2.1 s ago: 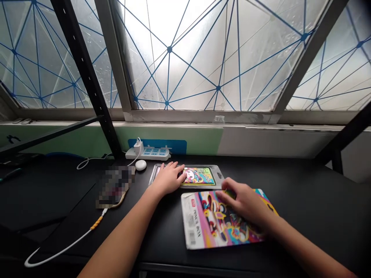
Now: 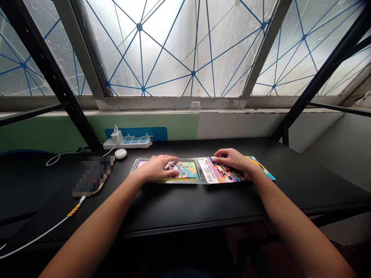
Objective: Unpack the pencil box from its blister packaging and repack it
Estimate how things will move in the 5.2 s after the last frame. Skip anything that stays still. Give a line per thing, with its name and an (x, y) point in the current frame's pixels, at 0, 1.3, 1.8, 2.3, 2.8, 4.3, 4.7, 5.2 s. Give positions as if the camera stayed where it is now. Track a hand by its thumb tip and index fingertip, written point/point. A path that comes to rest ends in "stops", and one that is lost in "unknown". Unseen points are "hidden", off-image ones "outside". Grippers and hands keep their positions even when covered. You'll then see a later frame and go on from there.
colorful printed backing card: (233, 170) (188, 169) (186, 167) (178, 179) (188, 185) (183, 167) (198, 166) (227, 167)
clear plastic blister tray: (169, 171) hidden (187, 178) (181, 176) (185, 177) hidden hidden (175, 170)
green cartoon pencil box: (168, 170) hidden hidden (180, 177) (181, 177) hidden hidden (176, 171)
left hand: (179, 173)/(178, 161) (169, 150)/(171, 156) (173, 157)/(168, 156) (158, 192)/(159, 187) (164, 189)/(165, 167) (169, 173)/(167, 161) (169, 176)/(166, 163) (186, 177)/(183, 162)
right hand: (212, 159)/(213, 160) (166, 169)/(172, 164) (192, 163)/(200, 158) (196, 193)/(195, 196) (193, 181)/(191, 169) (164, 202)/(162, 176) (188, 194)/(183, 173) (195, 185)/(190, 168)

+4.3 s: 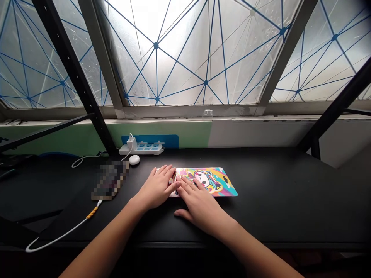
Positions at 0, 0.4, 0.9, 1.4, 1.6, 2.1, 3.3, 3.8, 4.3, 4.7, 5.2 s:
colorful printed backing card: (196, 182) (213, 183) (242, 184) (262, 194) (219, 218) (198, 199) (197, 177) stops
clear plastic blister tray: hidden hidden (187, 181) (179, 176) (187, 170) (191, 174) (187, 166) stops
green cartoon pencil box: hidden hidden (187, 181) (176, 175) (185, 170) (188, 173) (185, 169) (184, 169) (187, 178) (188, 199) (190, 197)
left hand: (180, 182)/(178, 169) (180, 185)/(177, 171) (198, 188)/(194, 172) (182, 180)/(182, 168) (191, 175)/(189, 164) (191, 177)/(191, 167) (182, 173)/(181, 162) (165, 171)/(164, 159) (161, 184)/(163, 177) (164, 214)/(162, 188) (164, 213)/(155, 179)
right hand: (175, 213)/(172, 184) (200, 206)/(194, 184) (207, 197)/(202, 178) (240, 197)/(223, 181) (187, 228)/(173, 214) (170, 216)/(165, 202) (195, 173)/(196, 168) (195, 176)/(197, 164) (217, 182)/(212, 174) (210, 213)/(209, 199) (212, 208)/(212, 188)

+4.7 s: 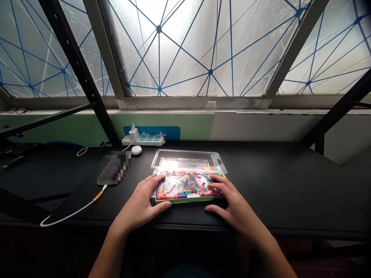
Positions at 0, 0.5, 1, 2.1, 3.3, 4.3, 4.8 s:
green cartoon pencil box: (188, 188) (191, 186) (196, 194) (194, 183) (190, 181) (183, 168) (179, 154)
left hand: (166, 201)/(163, 177) (165, 200)/(157, 169) (165, 204)/(156, 167) (166, 194)/(163, 188) (153, 185)/(160, 174) (159, 190)/(156, 167) (162, 176)/(155, 150)
right hand: (209, 202)/(208, 188) (212, 196)/(212, 178) (224, 175)/(221, 182) (216, 178)/(225, 190) unknown

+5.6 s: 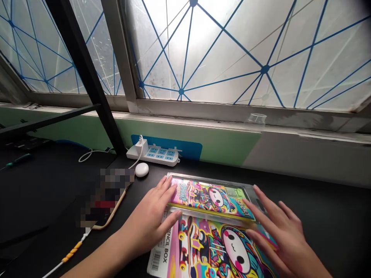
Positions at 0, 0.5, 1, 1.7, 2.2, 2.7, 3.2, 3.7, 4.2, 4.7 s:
colorful printed backing card: (214, 250) (225, 261) (232, 273) (295, 260) (293, 249) (314, 257) (308, 256) (297, 261) (287, 257) (235, 246)
clear plastic blister tray: (213, 201) (213, 201) (199, 197) (190, 214) (190, 215) (193, 217) (198, 220) (219, 240) (205, 247) hidden
green cartoon pencil box: (211, 198) (216, 201) (195, 196) (190, 212) (192, 213) (194, 215) (197, 217) (215, 237) (205, 244) hidden
left hand: (177, 210)/(176, 185) (204, 211)/(197, 184) (189, 201)/(182, 181) (192, 209)/(183, 196) (191, 208)/(187, 186) (192, 211)/(188, 188) (194, 214)/(192, 188) (209, 225)/(215, 209) (189, 211)/(198, 191) (163, 185)/(185, 178)
right hand: (251, 229)/(244, 202) outside/(209, 253) (234, 258)/(241, 252) (270, 215)/(287, 229) (261, 210)/(257, 208) (264, 215)/(271, 218) (267, 213)/(274, 217) (256, 218)/(262, 225) (270, 237)/(257, 213) (200, 220)/(202, 199)

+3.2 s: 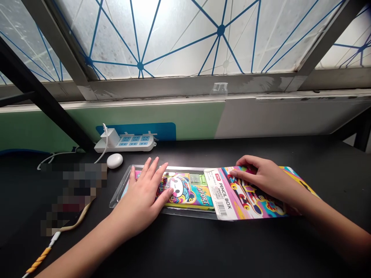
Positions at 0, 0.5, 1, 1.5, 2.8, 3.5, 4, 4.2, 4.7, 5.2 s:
colorful printed backing card: (261, 193) (253, 199) (247, 199) (206, 203) (195, 187) (200, 202) (199, 178) (200, 178) (196, 159) (200, 174)
clear plastic blister tray: (173, 192) (182, 203) (162, 215) hidden (190, 178) (196, 186) (196, 180) (198, 179) (193, 178) (198, 184)
green cartoon pencil box: (173, 189) (180, 199) (171, 208) hidden (192, 177) (196, 185) (195, 180) (197, 179) (193, 178) (201, 184)
left hand: (169, 187)/(167, 165) (173, 190)/(181, 176) (150, 182)/(164, 164) (122, 165)/(151, 156) (128, 159)/(139, 169) (171, 203)/(169, 171) (169, 193)/(176, 166) (177, 201)/(173, 162) (160, 176)/(149, 148) (159, 177)/(161, 177)
right hand: (231, 170)/(238, 171) (223, 176)/(229, 180) (235, 187)/(226, 173) (173, 191)/(177, 173) (239, 181)/(247, 177) (232, 200)/(216, 174) (228, 180)/(229, 150) (228, 178)/(228, 152) (232, 175)/(239, 150) (239, 186)/(232, 171)

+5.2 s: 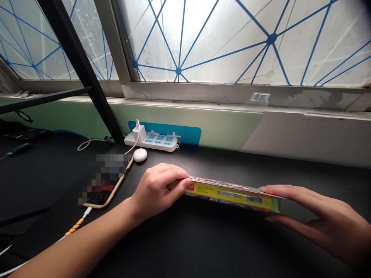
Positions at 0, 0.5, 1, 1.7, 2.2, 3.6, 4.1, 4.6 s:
colorful printed backing card: (229, 186) (227, 195) (223, 195) (235, 196) (251, 203) (308, 199) (227, 251) (215, 228)
clear plastic blister tray: (229, 197) hidden hidden hidden (192, 195) (203, 182) (214, 184) (218, 184)
green cartoon pencil box: (229, 197) hidden hidden hidden (192, 193) (200, 180) (211, 184) (213, 183)
left hand: (188, 180)/(190, 180) (196, 196)/(195, 201) (198, 206)/(198, 175) (197, 206)/(197, 178) (198, 207)/(201, 183) (183, 180)/(182, 167) (197, 194)/(195, 171) (196, 200)/(197, 174)
right hand: (275, 211)/(268, 191) (264, 221)/(249, 199) (248, 236)/(232, 198) (248, 233)/(234, 197) (267, 229)/(250, 202) (301, 202)/(270, 178) outside/(158, 248) (172, 248)/(166, 242)

